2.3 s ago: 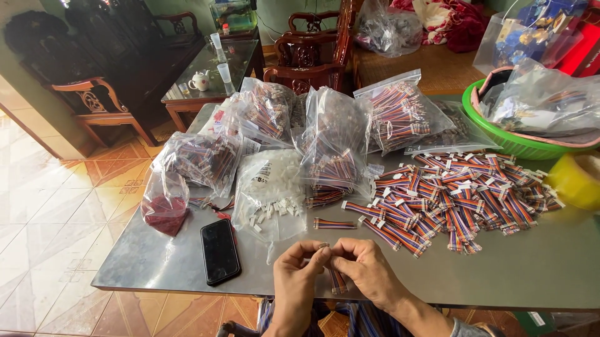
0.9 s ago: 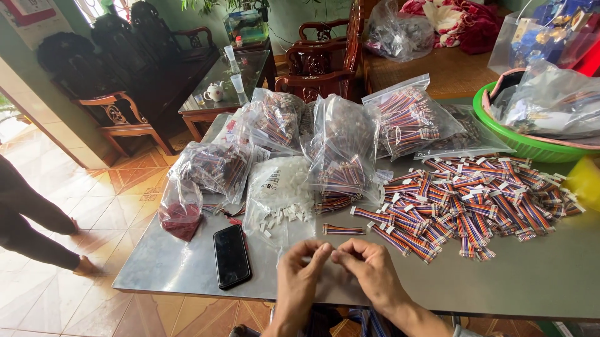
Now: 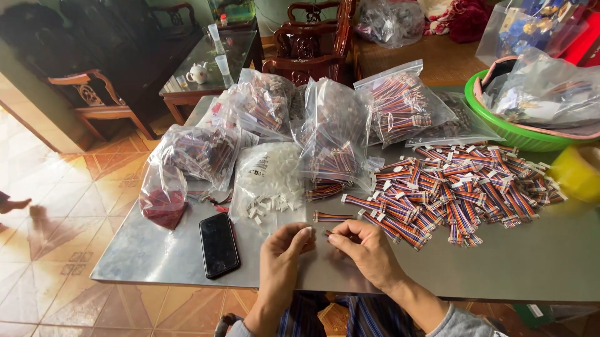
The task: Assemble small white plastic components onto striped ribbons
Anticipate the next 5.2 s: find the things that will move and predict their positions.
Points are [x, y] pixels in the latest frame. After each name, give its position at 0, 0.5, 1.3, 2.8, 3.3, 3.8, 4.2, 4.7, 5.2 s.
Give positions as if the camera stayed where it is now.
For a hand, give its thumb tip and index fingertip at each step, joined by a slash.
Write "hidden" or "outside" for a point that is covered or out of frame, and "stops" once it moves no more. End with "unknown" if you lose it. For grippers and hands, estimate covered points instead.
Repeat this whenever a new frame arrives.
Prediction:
striped ribbon cable: [341, 243] [341, 242] [350, 248] [344, 245] [341, 245] [340, 248] [342, 247] [389, 217] [387, 225]
striped ribbon cable: [334, 217] [334, 217] [334, 217] [334, 217] [334, 217] [334, 217] [334, 217] [337, 219] [328, 231]
small white plastic connector: [310, 231] [323, 233] [331, 240] [328, 241] [325, 238] [325, 240] [327, 238] [371, 210] [367, 218]
left hand: [307, 231]/[312, 229] [317, 231]/[322, 226] [325, 240]/[329, 232] [322, 243]/[328, 234] [321, 234]/[322, 247] [321, 233]/[321, 249] [325, 236]/[322, 252] [321, 232]/[327, 216] [334, 255]/[321, 224]
right hand: [330, 237]/[331, 246] [333, 239]/[331, 246] [338, 242]/[341, 253] [332, 247]/[335, 255] [326, 243]/[327, 248] [323, 246]/[327, 252] [327, 245]/[332, 253] [377, 219]/[389, 212] [327, 248]/[327, 245]

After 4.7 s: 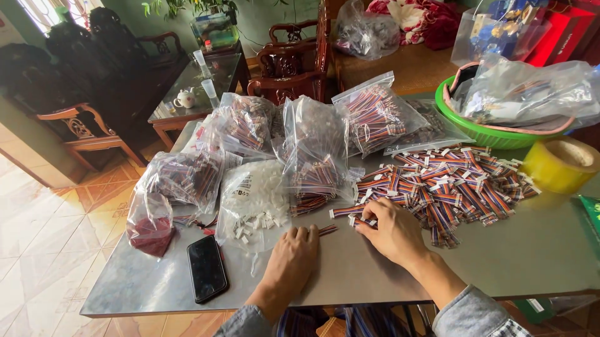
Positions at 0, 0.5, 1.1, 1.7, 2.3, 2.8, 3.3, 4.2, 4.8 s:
striped ribbon cable: [321, 232] [309, 245] [316, 254] [318, 280] [319, 265] [319, 253] [323, 252] [325, 253] [333, 259]
small white plastic connector: hidden hidden hidden hidden hidden hidden [290, 246] [306, 249] [314, 257]
left hand: [306, 246]/[311, 230] [316, 268]/[303, 239] [316, 276]/[300, 235] [309, 259]/[309, 261] [301, 254]/[300, 259] [250, 237]/[236, 241] [292, 248]/[289, 243] [301, 248]/[307, 242] [310, 260]/[314, 251]
right hand: [358, 228]/[369, 221] [308, 262]/[309, 259] [308, 258]/[311, 264] [304, 266]/[309, 276] [304, 260]/[307, 268] [311, 251]/[314, 260] [314, 251]/[317, 261] [314, 252]/[317, 261] [321, 259]/[324, 268]

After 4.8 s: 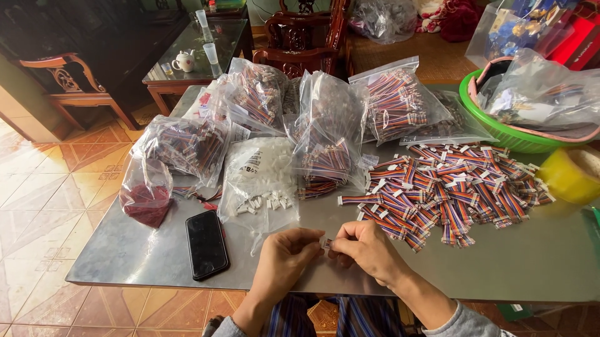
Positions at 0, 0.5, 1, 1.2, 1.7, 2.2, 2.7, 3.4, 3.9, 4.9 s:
striped ribbon cable: [344, 247] [341, 245] [339, 243] [338, 244] [335, 245] [336, 246] [354, 223] [364, 208] [359, 217] [359, 217]
striped ribbon cable: hidden hidden hidden hidden hidden hidden hidden [323, 205] [337, 225] [310, 213]
striped ribbon cable: hidden hidden hidden hidden hidden hidden hidden [316, 193] [324, 208] [325, 209]
small white plastic connector: [324, 242] [322, 242] [321, 242] [320, 241] [319, 238] [318, 238] [337, 214] [348, 197] [342, 204] [342, 204]
left hand: [320, 246]/[325, 236] [319, 244]/[324, 238] [316, 244]/[323, 237] [315, 244]/[323, 237] [315, 233]/[318, 245] [314, 232]/[310, 250] [317, 234]/[324, 231] [308, 216]/[308, 204] [330, 248]/[321, 228] [311, 231]/[300, 209]
right hand: [333, 246]/[335, 256] [328, 241]/[329, 249] [328, 247]/[330, 252] [326, 246]/[329, 252] [320, 240]/[321, 247] [320, 245]/[322, 252] [339, 219]/[346, 227] [355, 210]/[361, 202] [330, 224]/[331, 236] [357, 209]/[342, 214]

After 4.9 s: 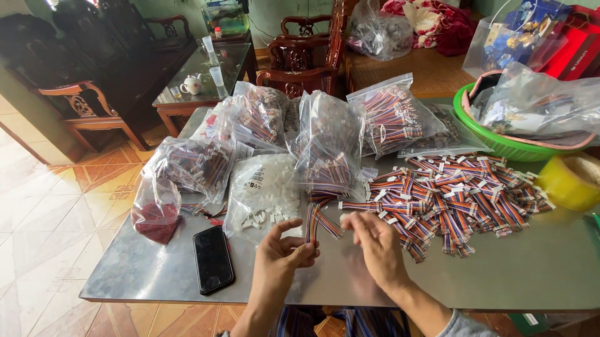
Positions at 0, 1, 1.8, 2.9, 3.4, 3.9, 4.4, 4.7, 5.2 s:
striped ribbon cable: [311, 226] [332, 252] [331, 277] [327, 256] [328, 256] [330, 258] [336, 252] [337, 253] [342, 256]
left hand: [312, 243]/[302, 223] [334, 273]/[332, 242] [327, 254]/[320, 258] [278, 225]/[273, 223] [275, 223]/[275, 221] [282, 235]/[282, 228] [310, 244]/[315, 236] [313, 245]/[318, 239] [317, 248]/[323, 244]
right hand: [356, 220]/[342, 226] [326, 247]/[332, 253] [318, 261]/[326, 269] [317, 254]/[319, 263] [319, 255]/[323, 263] [321, 254]/[324, 263] [329, 250]/[328, 257] [327, 252]/[328, 260] [329, 254]/[337, 266]

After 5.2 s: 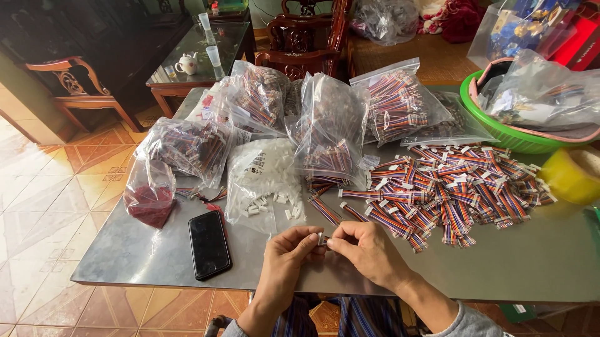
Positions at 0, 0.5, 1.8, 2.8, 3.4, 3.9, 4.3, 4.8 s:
striped ribbon cable: [341, 244] [344, 250] [335, 248] [330, 248] [357, 210] [379, 214] stops
striped ribbon cable: [325, 210] [325, 210] [325, 210] [325, 210] [325, 210] [328, 235] [333, 245] [334, 248]
small white plastic connector: [322, 239] [324, 246] [318, 241] [315, 240] [346, 215] [372, 194] stops
left hand: [316, 235]/[322, 232] [319, 248]/[326, 238] [314, 234]/[318, 246] [312, 233]/[312, 248] [314, 238]/[316, 236] [329, 254]/[331, 255] [334, 263]/[337, 265] [340, 267]/[337, 275]
right hand: [328, 242]/[337, 254] [335, 247]/[342, 257] [322, 243]/[322, 249] [314, 246]/[323, 261] [341, 217]/[348, 227] [348, 235]/[333, 237] [327, 258]/[332, 258] [329, 248]/[333, 255]

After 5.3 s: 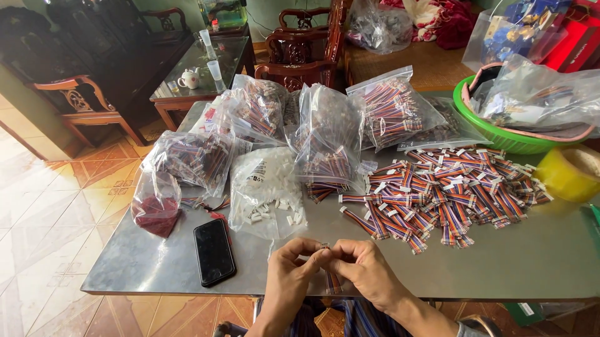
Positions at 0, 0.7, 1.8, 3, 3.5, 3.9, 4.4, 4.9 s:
striped ribbon cable: [331, 271] [340, 269] [340, 246] [344, 247] [350, 251] [348, 252] [347, 248] [344, 249]
left hand: [328, 250]/[325, 255] [327, 247]/[326, 253] [294, 234]/[289, 238] [320, 236]/[327, 233] [327, 241]/[333, 238] [326, 249]/[331, 240] stops
right hand: [321, 259]/[325, 269] [328, 258]/[338, 269] [333, 243]/[336, 251] [334, 244]/[336, 253] [338, 247]/[340, 261] [336, 251]/[342, 262] [337, 244]/[337, 251] [333, 248]/[336, 254]

